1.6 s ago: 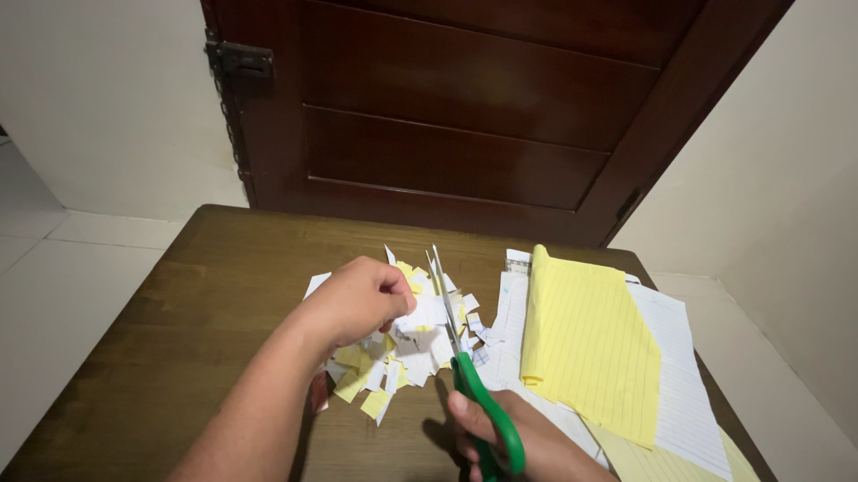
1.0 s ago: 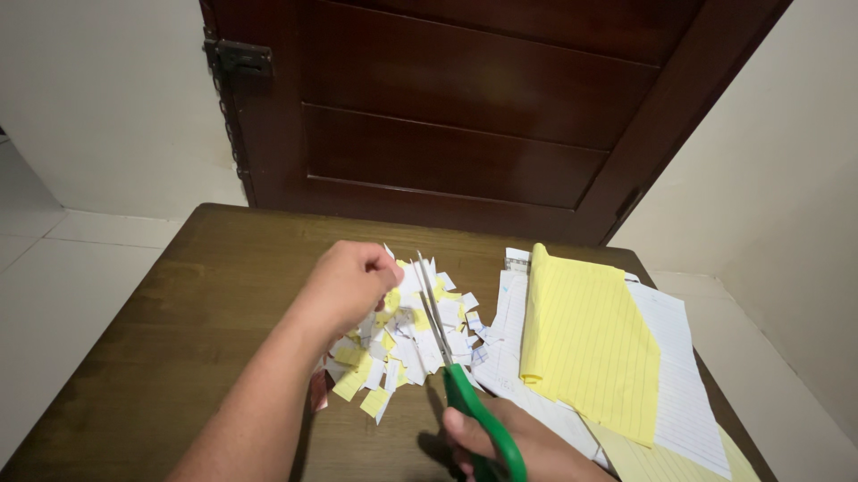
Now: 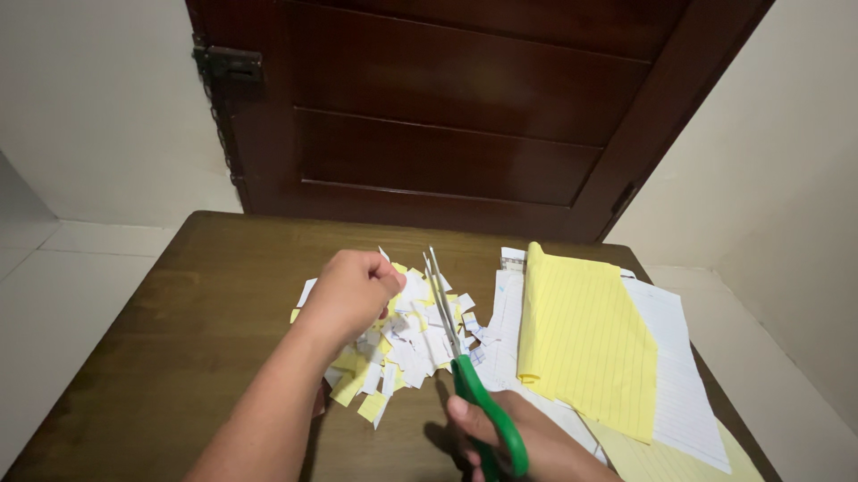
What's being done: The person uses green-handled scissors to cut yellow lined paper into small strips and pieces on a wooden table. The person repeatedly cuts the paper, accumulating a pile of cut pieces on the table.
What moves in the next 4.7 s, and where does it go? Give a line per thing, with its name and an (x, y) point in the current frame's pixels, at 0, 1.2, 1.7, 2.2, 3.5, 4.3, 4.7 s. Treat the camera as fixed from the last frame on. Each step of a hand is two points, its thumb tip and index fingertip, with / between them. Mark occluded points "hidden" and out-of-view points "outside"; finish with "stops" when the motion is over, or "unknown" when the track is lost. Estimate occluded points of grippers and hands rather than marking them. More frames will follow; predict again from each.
green-handled scissors: (463, 364) (628, 343) (681, 340) (699, 331) (766, 346) (768, 362) (601, 303)
single yellow lined sheet: (587, 339) (567, 312) (559, 310) (588, 331) (549, 285) (542, 302) (553, 305)
folded bundle of yellow lined sheets: hidden hidden hidden hidden (628, 352) (640, 358) (657, 330)
left hand: (400, 279)/(394, 293) (530, 309)/(492, 294) (475, 299)/(487, 294) (494, 314)/(497, 313) (493, 264)/(496, 257) (465, 289)/(466, 280) (519, 307)/(518, 304)
right hand: (454, 399)/(477, 451) (600, 374)/(619, 416) (646, 364)/(662, 412) (662, 356)/(644, 381) (699, 387)/(701, 388) (730, 409)/(758, 422) (577, 343)/(621, 360)

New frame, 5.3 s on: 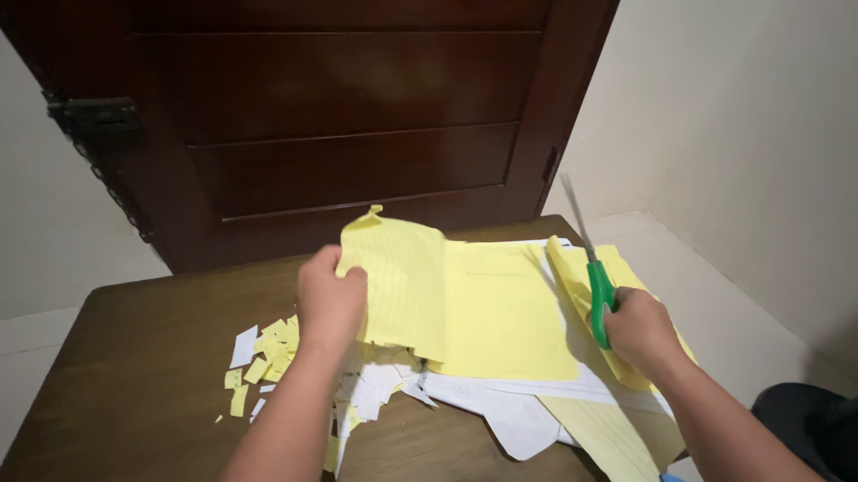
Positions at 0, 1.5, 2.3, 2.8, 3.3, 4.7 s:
green-handled scissors: (595, 268) (564, 256) (534, 118) (538, 187) (527, 164) (525, 158)
single yellow lined sheet: (445, 303) (468, 313) (447, 303) (408, 309) (405, 325) (432, 345)
folded bundle of yellow lined sheets: (610, 301) (608, 323) (579, 430) stops
left hand: (356, 275)/(361, 262) (414, 268)/(414, 289) (399, 262)/(400, 283) (331, 263)/(330, 294) (338, 310)/(337, 289) (317, 293)/(297, 255)
right hand: (597, 315)/(609, 320) (547, 309)/(560, 317) (502, 187)/(516, 188) (485, 244)/(496, 251) (481, 234)/(497, 221) (469, 227)/(485, 207)

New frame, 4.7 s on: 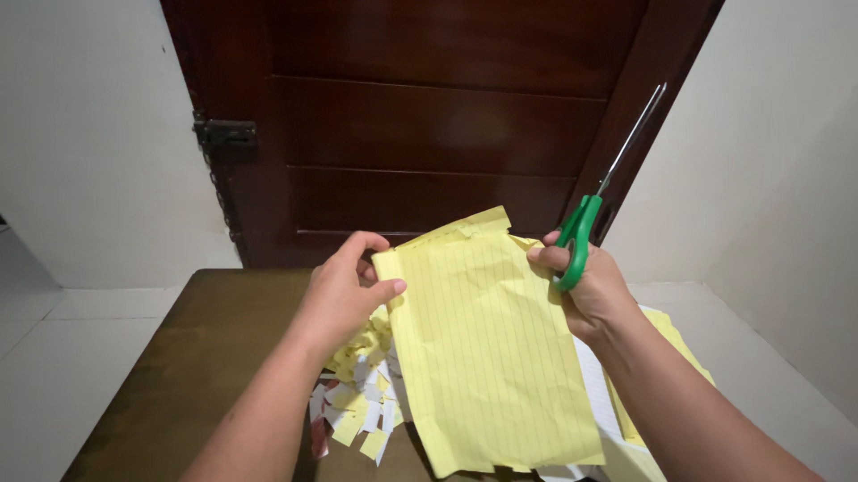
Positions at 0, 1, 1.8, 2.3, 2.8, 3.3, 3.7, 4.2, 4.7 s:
green-handled scissors: (593, 201) (605, 202) (559, 208) (566, 189) (537, 231) (498, 382) (487, 379) (484, 349) (482, 347)
single yellow lined sheet: (489, 351) (490, 351) (490, 363) (463, 338) (370, 272) (335, 240) (328, 231) (362, 243) (355, 243)
left hand: (401, 287)/(387, 255) (408, 269)/(403, 287) (412, 278)/(395, 286) (395, 290)/(391, 314) (315, 273)/(313, 279) (281, 247)/(288, 251) (275, 240)/(279, 244) (330, 254)/(332, 247) (338, 273)/(340, 245)
right hand: (535, 253)/(550, 239) (544, 252)/(558, 240) (510, 265)/(524, 249) (518, 242)/(535, 234) (525, 276)/(527, 284) (513, 417)/(505, 450) (509, 409)/(489, 453) (493, 377)/(487, 424) (493, 375)/(485, 424)

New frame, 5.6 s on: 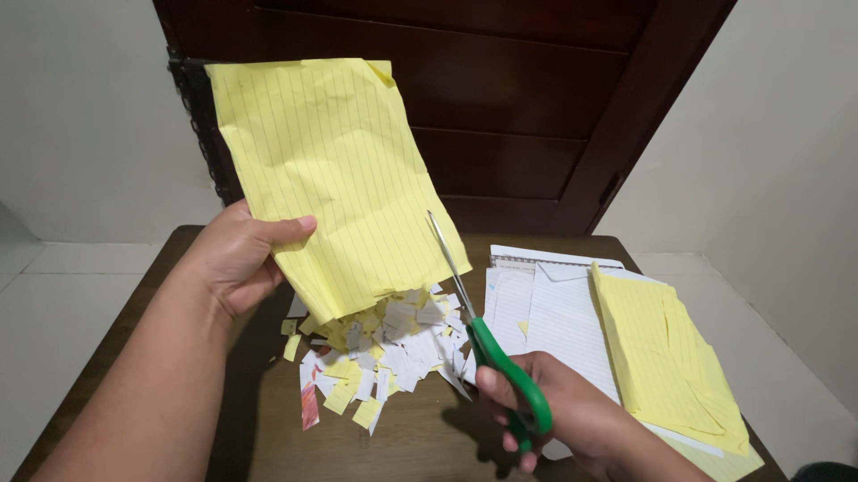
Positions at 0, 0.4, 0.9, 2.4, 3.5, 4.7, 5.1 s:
green-handled scissors: (477, 327) (483, 314) (490, 308) (492, 257) (483, 282) (480, 322) (482, 326)
single yellow lined sheet: (338, 185) (360, 197) (382, 220) (415, 264) (412, 313) (367, 162) (369, 163)
left hand: (312, 219)/(318, 197) (332, 229)/(342, 207) (351, 247)/(365, 226) (384, 281)/(399, 257) (382, 319)/(391, 300) (347, 196)/(355, 183) (351, 195)/(362, 178)
right hand: (476, 364)/(499, 410) (485, 347)/(494, 395) (486, 342)/(491, 394) (481, 272)/(462, 317) (464, 297)/(465, 352) (477, 349)/(482, 403) (478, 356)/(491, 409)

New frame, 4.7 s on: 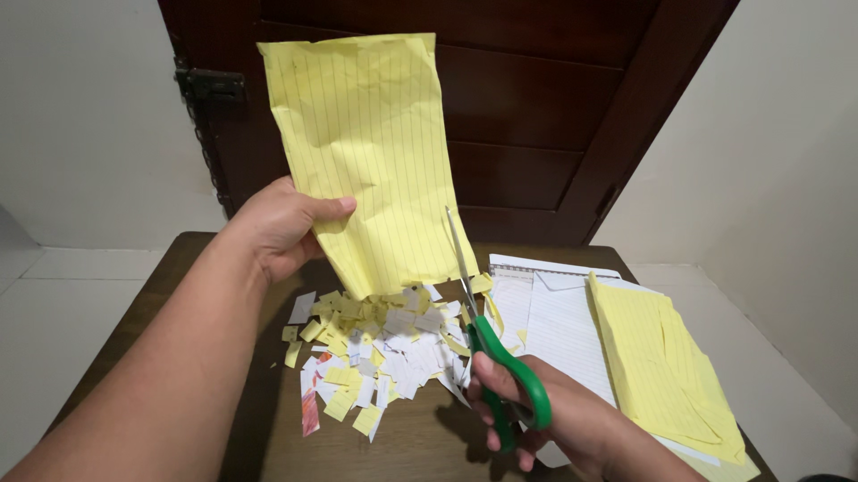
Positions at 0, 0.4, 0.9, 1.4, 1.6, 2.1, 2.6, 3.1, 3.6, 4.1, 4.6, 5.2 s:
green-handled scissors: (480, 325) (482, 330) (484, 311) (492, 299) (498, 298) (506, 273) (500, 271) (498, 266) (493, 264) (507, 272) (465, 346) (462, 337)
single yellow lined sheet: (371, 167) (373, 168) (387, 178) (403, 197) (407, 205) (424, 229) (426, 253) (431, 281) (431, 291) (374, 247) (336, 150) (316, 135)
left hand: (351, 200)/(358, 188) (355, 199)/(365, 183) (366, 209)/(377, 191) (382, 225)/(396, 207) (384, 233)/(398, 216) (400, 253)/(414, 232) (401, 271)/(414, 251) (406, 297)/(420, 274) (407, 298)/(418, 283) (358, 270)/(365, 264) (324, 190)/(327, 178) (308, 171)/(309, 166)
right hand: (478, 352)/(482, 406) (478, 359)/(491, 412) (478, 342)/(494, 400) (477, 329)/(502, 386) (485, 325)/(497, 385) (496, 295)/(490, 348) (484, 287)/(471, 329) (484, 282)/(481, 318) (479, 276)/(462, 317) (495, 275)/(494, 330) (467, 378)/(467, 423) (468, 359)/(457, 405)

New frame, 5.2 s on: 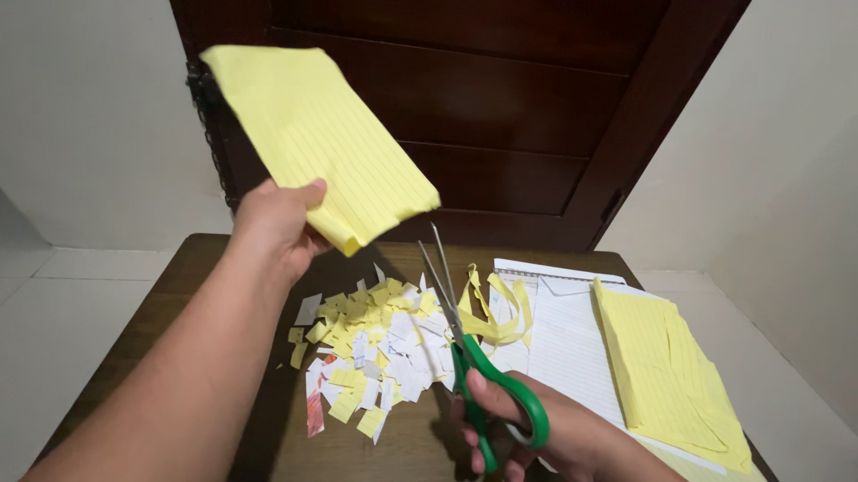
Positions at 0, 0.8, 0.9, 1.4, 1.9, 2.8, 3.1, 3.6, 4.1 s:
green-handled scissors: (466, 345) (471, 330) (474, 329) (478, 335) (484, 318) (508, 284) (516, 272) (522, 263) (525, 252)
single yellow lined sheet: (324, 145) (381, 168) (385, 168) (385, 169) (404, 182) (437, 215) (450, 235) (459, 252) (468, 278)
left hand: (317, 180)/(318, 175) (364, 210)/(370, 199) (367, 213)/(372, 201) (366, 213)/(373, 203) (382, 224)/(394, 211) (419, 252)/(432, 241) (432, 271)/(444, 262) (439, 285)/(451, 280) (443, 307)/(453, 298)
right hand: (472, 367)/(460, 414) (474, 350)/(467, 407) (475, 347)/(473, 410) (466, 371)/(493, 422) (468, 358)/(491, 406) (483, 312)/(501, 369) (504, 292)/(489, 349) (513, 284)/(486, 331) (512, 269)/(492, 293)

